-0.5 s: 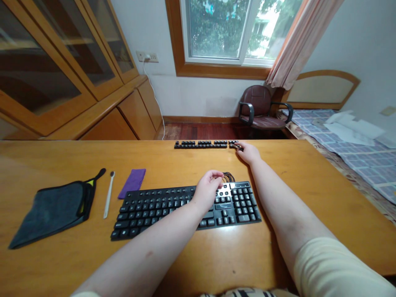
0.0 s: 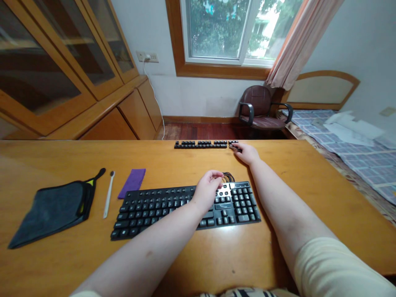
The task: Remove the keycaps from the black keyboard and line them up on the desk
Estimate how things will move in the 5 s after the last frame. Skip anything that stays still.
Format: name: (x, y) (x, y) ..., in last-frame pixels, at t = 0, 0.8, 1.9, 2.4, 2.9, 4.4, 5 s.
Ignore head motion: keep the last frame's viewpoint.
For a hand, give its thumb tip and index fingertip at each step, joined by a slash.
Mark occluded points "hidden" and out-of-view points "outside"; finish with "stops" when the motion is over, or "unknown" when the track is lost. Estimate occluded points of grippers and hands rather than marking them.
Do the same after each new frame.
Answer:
wire keycap puller with black handle: (237, 149) (262, 143) (243, 180) (241, 186) (238, 183) (242, 186) (234, 191)
left hand: (221, 178)/(222, 176) (223, 180)/(225, 178) (243, 217)/(246, 195) (243, 217)/(245, 196) (244, 217)/(246, 196) (244, 217)/(243, 199) (245, 216)/(240, 192)
right hand: (236, 152)/(232, 145) (259, 142)/(252, 145) (234, 185)/(236, 186) (233, 194)/(235, 194) (233, 189)/(233, 193) (234, 186)/(240, 193) (226, 189)/(232, 193)

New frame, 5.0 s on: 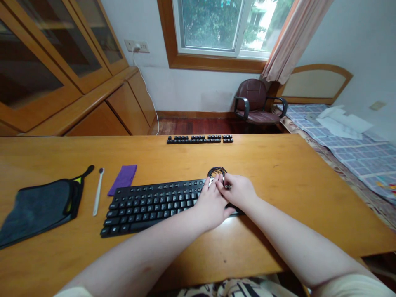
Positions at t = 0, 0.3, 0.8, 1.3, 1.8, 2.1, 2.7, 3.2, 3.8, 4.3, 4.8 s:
wire keycap puller with black handle: (227, 185) (229, 185) (231, 185) (236, 182) (248, 174) (242, 173) (241, 173) (240, 178) (245, 174) (242, 169) (244, 143)
black keycap: hidden hidden hidden hidden (229, 182) (223, 181) (222, 178) (220, 177) (219, 174) (234, 163) (240, 141)
left hand: (237, 209)/(233, 186) (236, 210)/(232, 188) (236, 209)/(231, 190) (236, 210)/(233, 194) (228, 193)/(229, 188) (226, 186)/(227, 180) (222, 181)/(223, 176) (222, 181)/(222, 175) (219, 173)/(220, 172) (222, 178)/(222, 173) (222, 180)/(225, 179)
right hand: (219, 183)/(225, 187) (223, 182)/(225, 187) (224, 182)/(227, 188) (227, 180)/(232, 187) (234, 174)/(242, 182) (229, 173)/(235, 180) (231, 175)/(227, 173) (230, 178)/(224, 178) (237, 174)/(231, 176) (234, 168)/(233, 163) (239, 144)/(240, 140)

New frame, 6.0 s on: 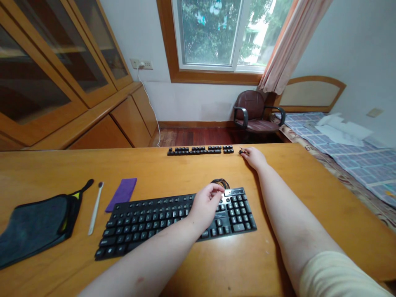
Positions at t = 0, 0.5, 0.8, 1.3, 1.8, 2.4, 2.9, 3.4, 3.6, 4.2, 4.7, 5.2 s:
black keyboard: (178, 222) (178, 222) (178, 222) (178, 222) (178, 222) (178, 222) (178, 222) (178, 222) (177, 221) (174, 218) (172, 217) (171, 217)
left hand: (220, 194)/(224, 192) (220, 193)/(224, 192) (221, 194)/(225, 193) (221, 194)/(225, 193) (221, 194)/(225, 193) (221, 193)/(225, 193) (221, 193)/(225, 193) (223, 197)/(228, 196) (243, 241)/(249, 214) (234, 234)/(246, 221) (239, 232)/(242, 219) (239, 230)/(242, 219)

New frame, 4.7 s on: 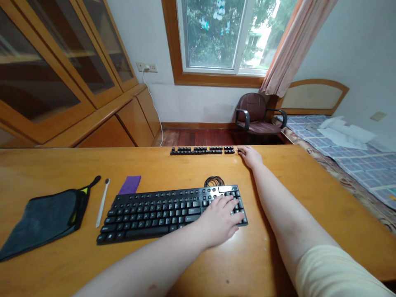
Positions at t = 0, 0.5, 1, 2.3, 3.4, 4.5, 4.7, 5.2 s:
wire keycap puller with black handle: (241, 152) (242, 151) (243, 151) (242, 152) (245, 170) (228, 187) stops
right hand: (239, 152)/(238, 149) (239, 153)/(239, 149) (241, 152)/(239, 150) (240, 152)/(238, 150) (249, 162)/(239, 170) (222, 196)/(225, 197) (222, 197)/(225, 199) (222, 195)/(227, 195)

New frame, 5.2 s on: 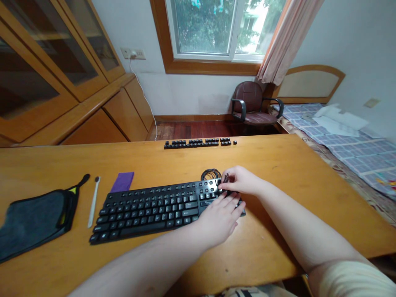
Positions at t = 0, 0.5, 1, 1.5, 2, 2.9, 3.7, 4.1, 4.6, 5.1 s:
wire keycap puller with black handle: (225, 179) (227, 175) (234, 168) (237, 165) (234, 171) (238, 182) (237, 194) (225, 181) (249, 150) (244, 141)
black keycap: hidden hidden (226, 187) (221, 181) (218, 185) (218, 183) (217, 184) (214, 182) (244, 150) (240, 143)
left hand: (240, 224)/(245, 205) (239, 226)/(244, 205) (238, 226)/(244, 204) (222, 191)/(220, 181) (220, 188)/(223, 181) (221, 186)/(223, 178) (215, 183)/(215, 179) (212, 179)/(211, 174) (215, 183)/(211, 172) (216, 185)/(215, 174)
right hand: (219, 188)/(224, 188) (220, 178)/(225, 184) (225, 171)/(228, 178) (228, 165)/(231, 174) (225, 172)/(227, 181) (224, 181)/(226, 190) (222, 195)/(229, 199) (220, 185)/(213, 179) (242, 152)/(242, 149) (240, 143)/(242, 141)

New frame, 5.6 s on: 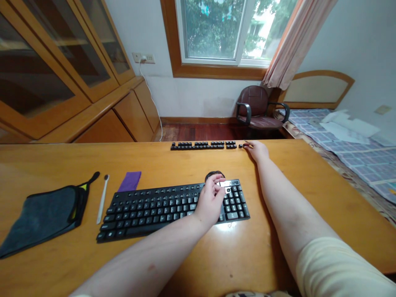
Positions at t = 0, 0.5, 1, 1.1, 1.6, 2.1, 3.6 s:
wire keycap puller with black handle: (248, 145) (248, 145) (248, 145) (247, 145) (246, 145) (245, 146) (251, 166)
left hand: (222, 188)/(221, 177) (223, 189)/(222, 178) (223, 189)/(222, 178) (223, 189)/(222, 178) (224, 190)/(223, 178) (223, 190)/(222, 178) (238, 214)/(240, 194)
right hand: (245, 146)/(245, 145) (244, 147)/(245, 144) (244, 146)/(244, 143) (243, 147)/(243, 143) (241, 148)/(241, 144) (242, 148)/(241, 145) (243, 167)/(240, 172)

